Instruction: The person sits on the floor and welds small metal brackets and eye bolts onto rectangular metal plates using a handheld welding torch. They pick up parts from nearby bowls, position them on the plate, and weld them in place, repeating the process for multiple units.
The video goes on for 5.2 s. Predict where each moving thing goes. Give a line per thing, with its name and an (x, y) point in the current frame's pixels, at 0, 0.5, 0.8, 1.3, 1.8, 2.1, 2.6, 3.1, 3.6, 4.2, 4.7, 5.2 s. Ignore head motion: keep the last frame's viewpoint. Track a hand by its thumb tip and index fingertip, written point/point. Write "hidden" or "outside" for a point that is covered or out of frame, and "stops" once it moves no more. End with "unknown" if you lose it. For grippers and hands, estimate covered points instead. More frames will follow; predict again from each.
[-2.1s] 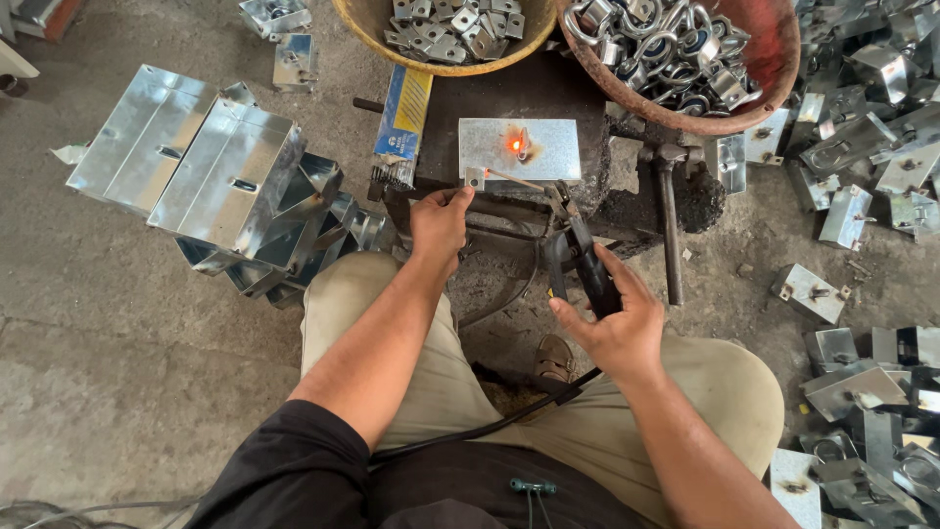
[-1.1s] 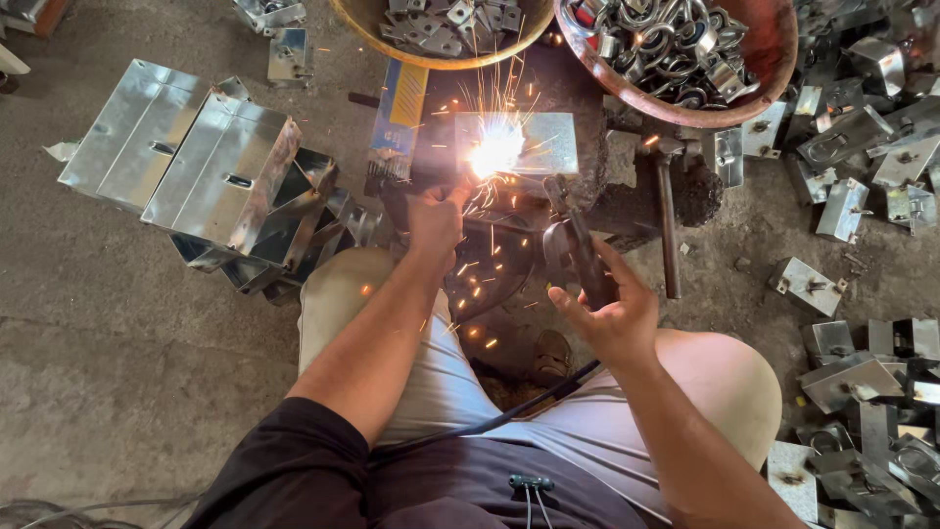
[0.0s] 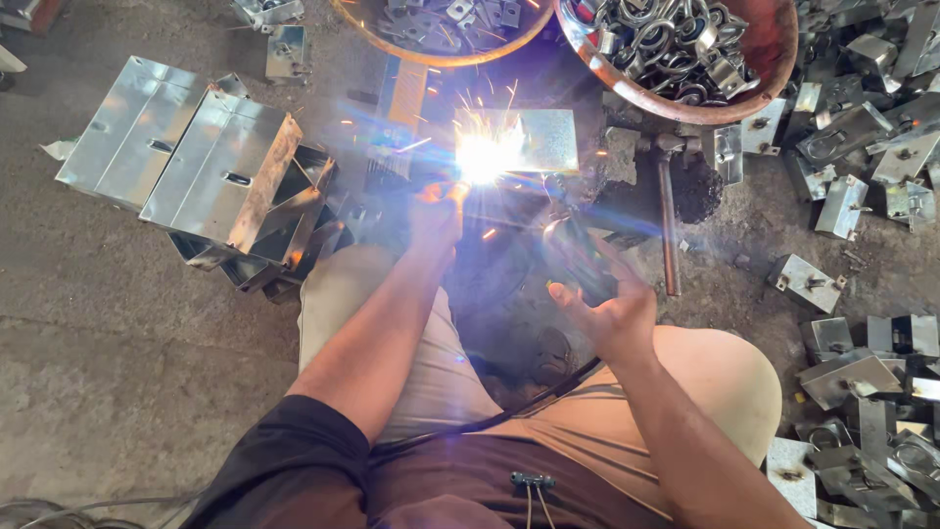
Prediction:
black welding electrode holder: (577, 247) (610, 220) (595, 234) (425, 273) (412, 266) (405, 259) (413, 256) (415, 250) (424, 238) (761, 249) (760, 247) (741, 246)
galvanized metal box with weld marks: (515, 141) (515, 141) (515, 141) (515, 141) (515, 141) (515, 141) (515, 141) (515, 141) (515, 141) (514, 140) (499, 147) (492, 175)
small metal bracket with hole: (470, 170) (473, 168) (470, 176) (470, 176) hidden hidden hidden hidden hidden (466, 169) (447, 160) (433, 154)
left hand: (464, 187)/(462, 186) (465, 177)/(468, 188) (499, 201)/(491, 224) (537, 293)/(527, 289) (538, 297)/(530, 293) (539, 297)/(533, 292) (540, 294)/(537, 288) (538, 291)/(536, 285) (536, 283)/(536, 276) (595, 226)/(593, 179) (585, 185)/(583, 178) (498, 247)/(493, 266)
right hand: (555, 287)/(583, 236) (614, 260)/(613, 220) (597, 287)/(620, 213) (440, 330)/(431, 277) (426, 315)/(420, 266) (420, 309)/(414, 260) (433, 303)/(424, 253) (434, 298)/(426, 247) (451, 289)/(455, 238) (812, 255)/(739, 232) (806, 249)/(735, 236) (782, 246)/(717, 240)

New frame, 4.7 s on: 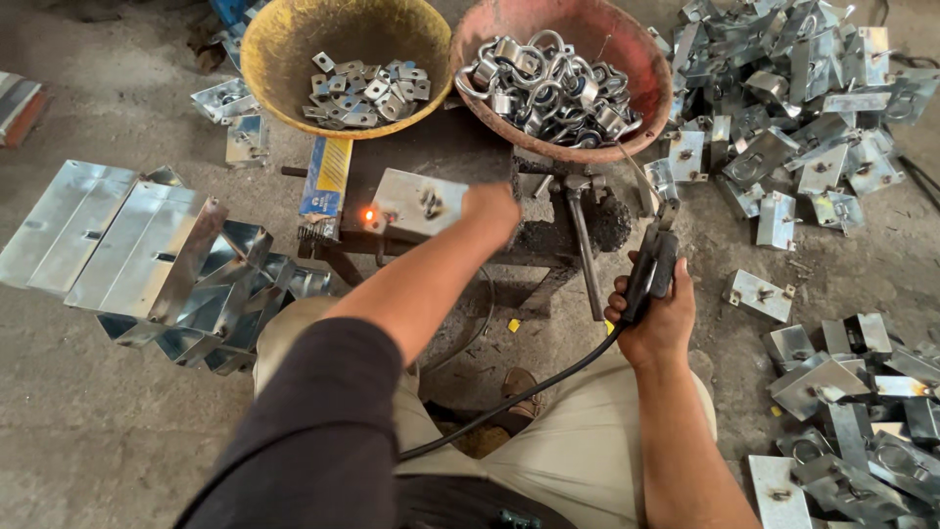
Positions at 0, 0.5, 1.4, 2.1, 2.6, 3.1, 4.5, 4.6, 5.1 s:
black welding electrode holder: (652, 264) (637, 266) (609, 260) (541, 256) (533, 252) (532, 248) (526, 265) (522, 266) (509, 272)
galvanized metal box with weld marks: (426, 204) (418, 230) (436, 202) (445, 202) stops
small metal bracket with hole: (376, 222) (358, 219) (454, 156) (481, 165) stops
small metal bracket with hole: hidden hidden hidden hidden hidden (419, 284) (412, 234) stops
left hand: (506, 228)/(505, 222) (430, 294)/(432, 312) (408, 219)/(366, 174) (393, 246)/(399, 165) (417, 245)/(393, 184) (416, 294)/(428, 286) (404, 240)/(404, 241) (406, 241)/(407, 242) (411, 242)/(412, 240)
right hand: (687, 261)/(632, 257) (668, 261)/(618, 262) (635, 251)/(596, 258) (521, 289)/(556, 246) (515, 287)/(545, 240) (517, 281)/(542, 239) (508, 310)/(542, 256) (503, 314)/(537, 258) (489, 317)/(525, 260)

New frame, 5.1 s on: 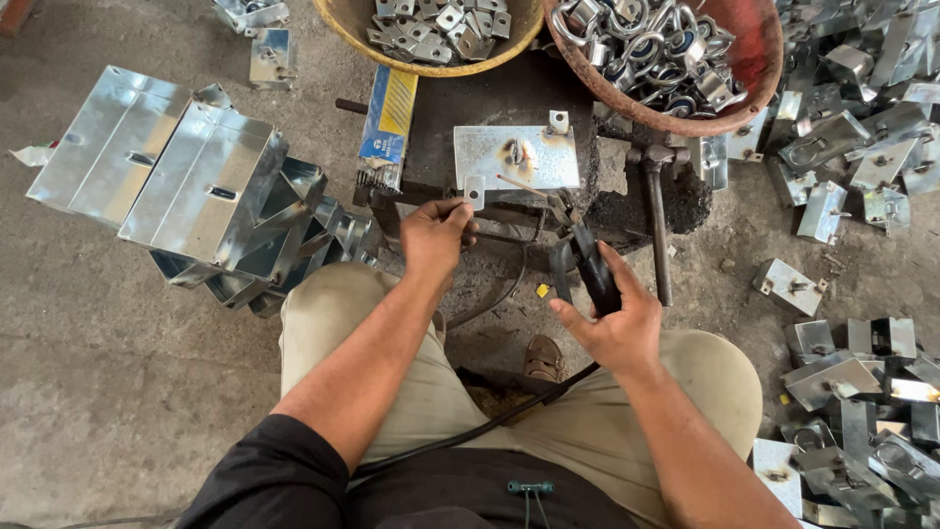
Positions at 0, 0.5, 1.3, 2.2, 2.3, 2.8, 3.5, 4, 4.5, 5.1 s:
black welding electrode holder: (582, 256) (572, 255) (575, 251) (568, 253) (567, 253) (567, 252) (599, 236) (452, 292) (444, 277) (446, 275)
left hand: (467, 205)/(467, 203) (471, 205)/(468, 204) (463, 202)/(461, 201) (468, 201)/(466, 204) (467, 204)/(464, 205) (467, 207)/(462, 200) (471, 212)/(472, 211) (550, 285)/(542, 283) (553, 296)/(547, 290) (549, 295)/(544, 284)
right hand: (554, 302)/(600, 244) (546, 299)/(590, 242) (561, 288)/(578, 240) (543, 292)/(571, 240) (543, 291)/(572, 236) (541, 289)/(569, 233) (604, 278)/(624, 223) (468, 332)/(453, 295) (463, 322)/(449, 279) (463, 318)/(453, 273)

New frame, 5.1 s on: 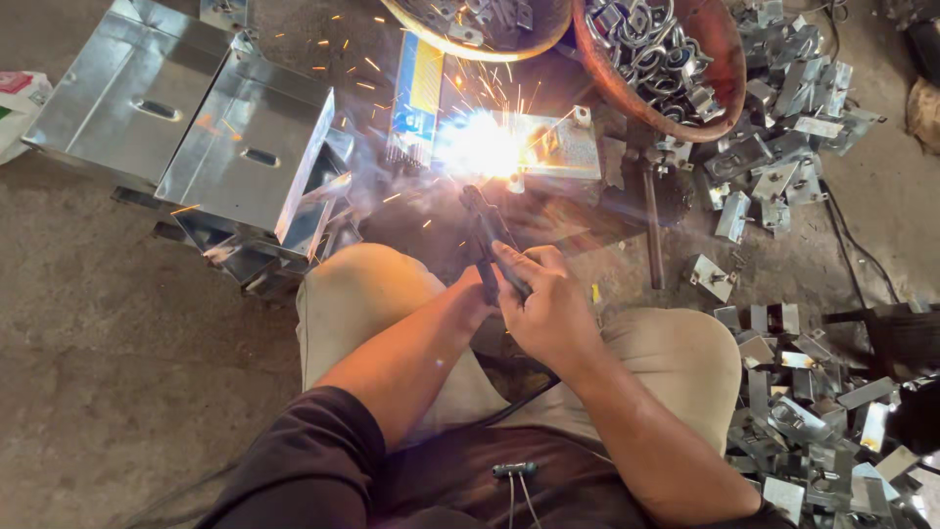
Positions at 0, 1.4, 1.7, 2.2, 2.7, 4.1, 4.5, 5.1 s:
black welding electrode holder: (491, 242) (499, 243) (496, 240) (507, 229) (739, 288) hidden hidden hidden
galvanized metal box with weld marks: (539, 148) (539, 148) (539, 148) (539, 148) (539, 148) outside outside (162, 49)
galvanized metal box with slot: (247, 148) (247, 148) (247, 148) (247, 148) (247, 148) (247, 148) (247, 148) (268, 132)
left hand: (534, 280)/(528, 270) (533, 277)/(533, 259) (535, 276)/(535, 256) (533, 267)/(534, 244) (525, 196)/(517, 190) outside outside (275, 122)/(247, 119)
right hand: (503, 285)/(498, 241) (509, 272)/(505, 233) (511, 276)/(504, 236) (517, 262)/(520, 226) (749, 304)/(725, 284) unknown

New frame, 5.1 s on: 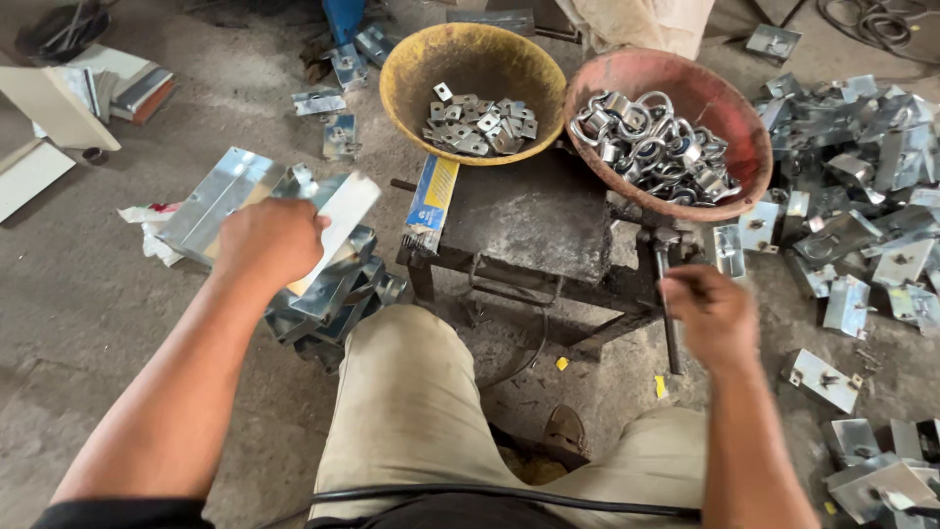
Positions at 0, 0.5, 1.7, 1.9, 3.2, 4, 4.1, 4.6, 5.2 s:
galvanized metal box with slot: (326, 231) (525, 243) (547, 270) (547, 275) (553, 262) (560, 261) (559, 261) (564, 273) (565, 268)
chrome ring handle latch: hidden hidden (628, 117) (624, 127) (612, 269) (610, 262) (608, 263) (593, 257) (566, 243)
metal-handled hammer: (665, 289) (665, 289) (665, 289) (665, 289) (665, 289) (665, 289) (665, 289) (665, 289) (702, 270)
left hand: (329, 224)/(314, 223) (519, 241)/(515, 249) (611, 174)/(611, 143) (603, 159)/(606, 132) (621, 235)/(608, 240) (620, 216)/(620, 228) (620, 220)/(619, 236) (597, 225)/(593, 232) (576, 220)/(567, 210)
right hand: (672, 286)/(675, 278) (593, 284)/(597, 263) (569, 305)/(578, 292) (594, 294)/(594, 284) (597, 319)/(609, 314) (594, 307)/(604, 306) (594, 309)/(604, 304) (605, 312)/(626, 275) (706, 310)/(720, 287)

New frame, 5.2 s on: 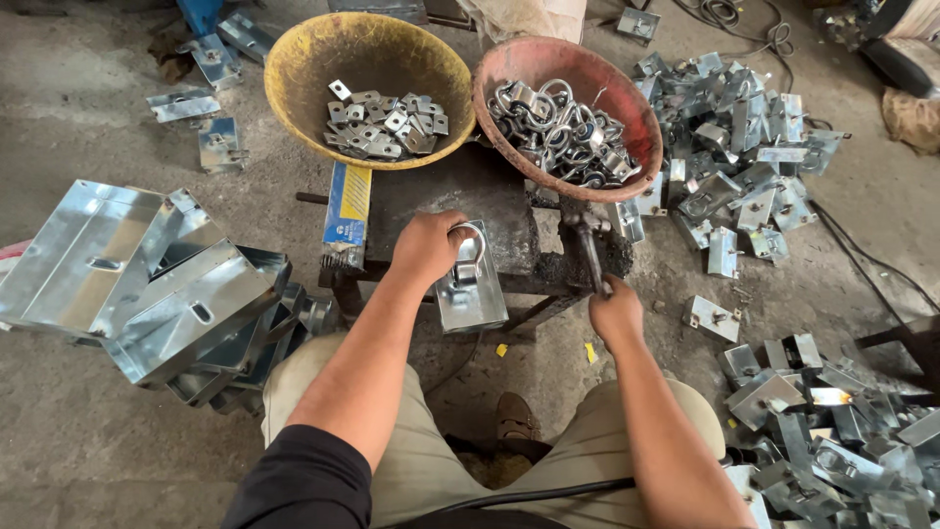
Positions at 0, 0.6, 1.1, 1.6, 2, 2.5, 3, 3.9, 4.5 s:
black welding electrode holder: (722, 454) (722, 454) (722, 454) (722, 454) (722, 454) (722, 454) (717, 454) (710, 453) (599, 270)
galvanized metal box with slot: (468, 279) (465, 281) (461, 283) (474, 287) (477, 292) (482, 246) (458, 241) (459, 222) (465, 224)
chrome ring handle latch: (466, 256) (462, 257) (460, 263) (466, 266) (468, 274) (466, 255) (464, 234) (467, 217) (472, 214)
metal-handled hammer: (590, 262) (872, 326) (571, 266) (552, 313) (584, 275) (596, 279) (592, 279) (592, 279) hidden
left hand: (472, 231)/(462, 222) (469, 232)/(462, 219) (471, 244)/(464, 221) (469, 242)/(449, 230) (455, 248)/(445, 226) (476, 252)/(473, 261) (466, 246)/(464, 226) (465, 213)/(465, 206) (460, 209)/(465, 205)
right hand: (598, 298)/(607, 275) (789, 344)/(784, 321) (580, 335)/(598, 294) (555, 357)/(557, 340) (606, 326)/(620, 298) (605, 315)/(609, 290) (619, 315)/(629, 292) (713, 433)/(704, 425) (596, 280)/(598, 268)

